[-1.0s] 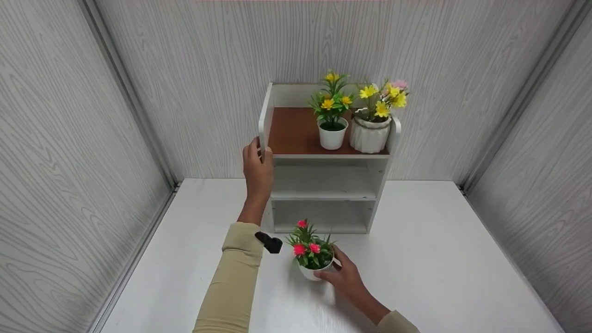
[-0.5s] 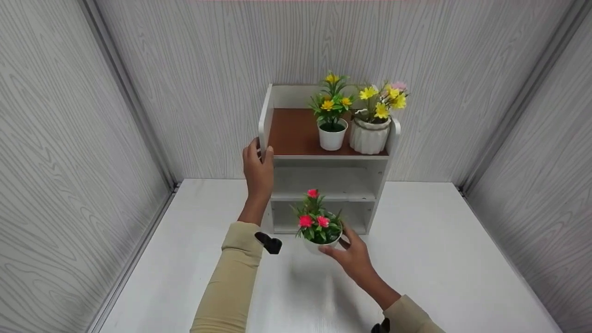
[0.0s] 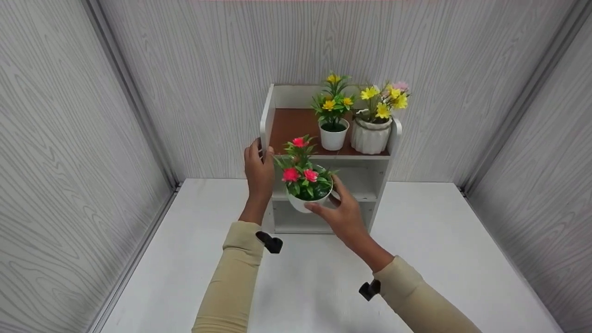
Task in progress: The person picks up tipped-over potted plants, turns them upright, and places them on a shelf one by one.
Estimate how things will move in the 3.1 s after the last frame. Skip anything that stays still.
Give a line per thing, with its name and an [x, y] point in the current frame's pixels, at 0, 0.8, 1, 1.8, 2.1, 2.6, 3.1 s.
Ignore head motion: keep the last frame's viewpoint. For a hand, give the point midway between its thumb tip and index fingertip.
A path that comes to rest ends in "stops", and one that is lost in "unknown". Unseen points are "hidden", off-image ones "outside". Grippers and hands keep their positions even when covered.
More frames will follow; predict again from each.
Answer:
red-flowered plant in white pot: [308, 185] [298, 142] [298, 137] [292, 126] [291, 122] [291, 118] [291, 116]
right hand: [314, 184] [304, 142] [301, 137] [295, 125] [295, 122] [293, 120] [294, 117]

